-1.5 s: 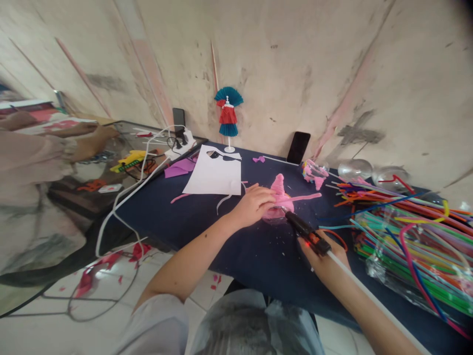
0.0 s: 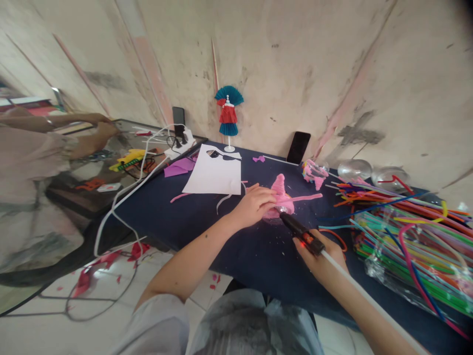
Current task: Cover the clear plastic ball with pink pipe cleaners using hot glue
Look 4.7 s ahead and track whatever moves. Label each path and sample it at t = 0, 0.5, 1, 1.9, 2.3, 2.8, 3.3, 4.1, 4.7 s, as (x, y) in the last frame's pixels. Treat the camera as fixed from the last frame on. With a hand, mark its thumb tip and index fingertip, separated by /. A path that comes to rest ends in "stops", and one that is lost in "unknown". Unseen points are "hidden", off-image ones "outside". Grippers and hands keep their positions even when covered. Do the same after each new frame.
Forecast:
black hot glue gun: (302, 234) (328, 203) (318, 202) (313, 203) stops
left hand: (275, 204)/(276, 206) (273, 203)/(277, 206) (274, 204)/(276, 205) (278, 215)/(281, 202) (273, 214)/(280, 201) (269, 210)/(278, 204) (270, 209)/(280, 204) (262, 202)/(279, 198) (264, 210)/(279, 200)
right hand: (296, 241)/(303, 246) (323, 195)/(318, 204) (313, 200)/(313, 207) (291, 209)/(288, 215) (290, 208)/(289, 215) (291, 213)/(288, 216) (293, 211)/(291, 214) (293, 210)/(290, 209) (293, 210)/(292, 210)

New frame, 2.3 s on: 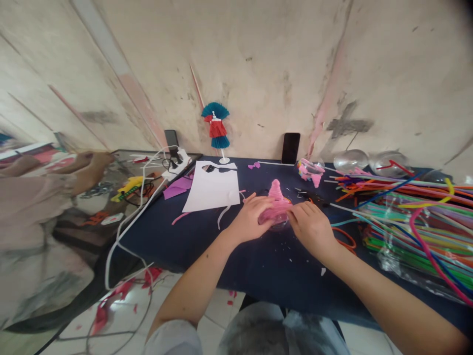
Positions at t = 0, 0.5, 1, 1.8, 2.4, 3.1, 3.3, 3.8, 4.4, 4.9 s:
clear plastic ball wrapped in pink pipe cleaners: (277, 209) (278, 212) (278, 212) (276, 211) (276, 209) (277, 211) (276, 211) (280, 212) (276, 213) (262, 213)
left hand: (273, 220)/(278, 206) (268, 217)/(276, 209) (269, 215)/(278, 209) (260, 210)/(275, 203) (264, 218)/(276, 204) (279, 209)/(276, 203) (281, 210)/(276, 203) (277, 211)/(275, 203) (274, 211)/(272, 202) (255, 211)/(253, 204)
right hand: (288, 211)/(289, 218) (290, 216)/(289, 220) (293, 214)/(291, 217) (293, 212)/(290, 212) (292, 212)/(291, 212) (291, 213)/(288, 213) (290, 212)/(287, 214) (300, 212)/(297, 212) (290, 215)/(287, 216) (273, 213)/(273, 212)

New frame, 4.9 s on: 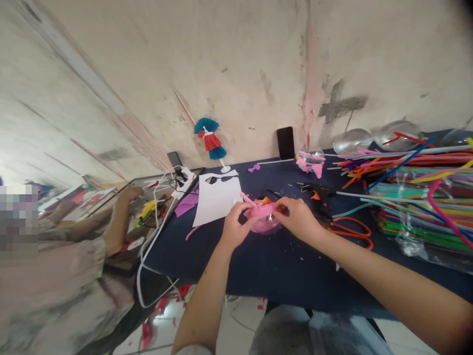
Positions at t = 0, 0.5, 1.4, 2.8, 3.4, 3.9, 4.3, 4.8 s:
left hand: (257, 215)/(253, 208) (269, 216)/(271, 214) (272, 212)/(274, 217) (273, 222)/(275, 224) (272, 232)/(275, 232) (259, 225)/(261, 225) (255, 232)/(257, 231) (251, 235)/(254, 234)
right hand: (276, 213)/(275, 213) (273, 215)/(273, 215) (284, 217)/(284, 221) (308, 209)/(300, 207) (298, 220)/(289, 223) (300, 212)/(290, 211) (298, 215)/(293, 215) (286, 218)/(278, 218)

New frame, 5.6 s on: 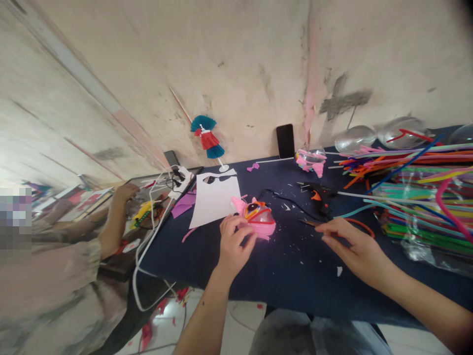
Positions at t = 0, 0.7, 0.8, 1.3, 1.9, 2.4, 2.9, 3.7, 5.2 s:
black hot glue gun: (321, 193) (321, 193) (321, 193) (317, 192) (304, 199) (274, 208) (275, 205) (270, 203) (288, 220)
clear plastic ball wrapped in pink pipe cleaners: (259, 220) (257, 215) (257, 215) (255, 216) (254, 216) (253, 217) (252, 216) (248, 214) (249, 213)
left hand: (252, 232)/(253, 232) (254, 222)/(253, 221) (254, 221)/(253, 220) (253, 219)/(253, 218) (248, 218)/(249, 216) (246, 221)/(245, 219) (244, 221)/(243, 219) (243, 219)/(241, 217) (244, 211)/(244, 214)
right hand: (323, 235)/(315, 232) (347, 209)/(347, 216) (342, 197)/(341, 204) (322, 201)/(328, 194) (289, 208)/(292, 215) (260, 221)/(268, 222) (261, 217)/(266, 209) (257, 216)/(265, 203) (283, 229)/(283, 228)

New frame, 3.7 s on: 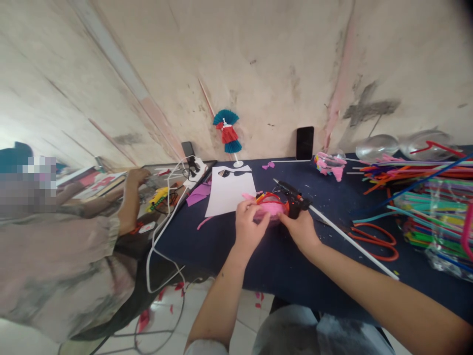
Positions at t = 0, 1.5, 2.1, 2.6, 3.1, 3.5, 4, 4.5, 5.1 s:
black hot glue gun: (293, 199) (311, 217) (307, 220) (301, 226) stops
right hand: (279, 211)/(286, 200) (305, 226)/(304, 225) (305, 229)/(306, 231) (303, 234)/(300, 229) (302, 231)/(301, 230) (303, 231)/(301, 230) (303, 231)/(301, 229) (304, 231)/(302, 232) (304, 230)/(304, 231)

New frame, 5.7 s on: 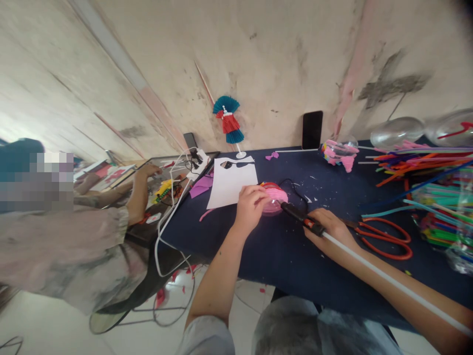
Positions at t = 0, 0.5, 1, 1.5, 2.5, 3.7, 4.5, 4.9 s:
right hand: (308, 226)/(305, 224) (307, 226)/(308, 227) (309, 225)/(309, 227) (308, 224)/(310, 228) stops

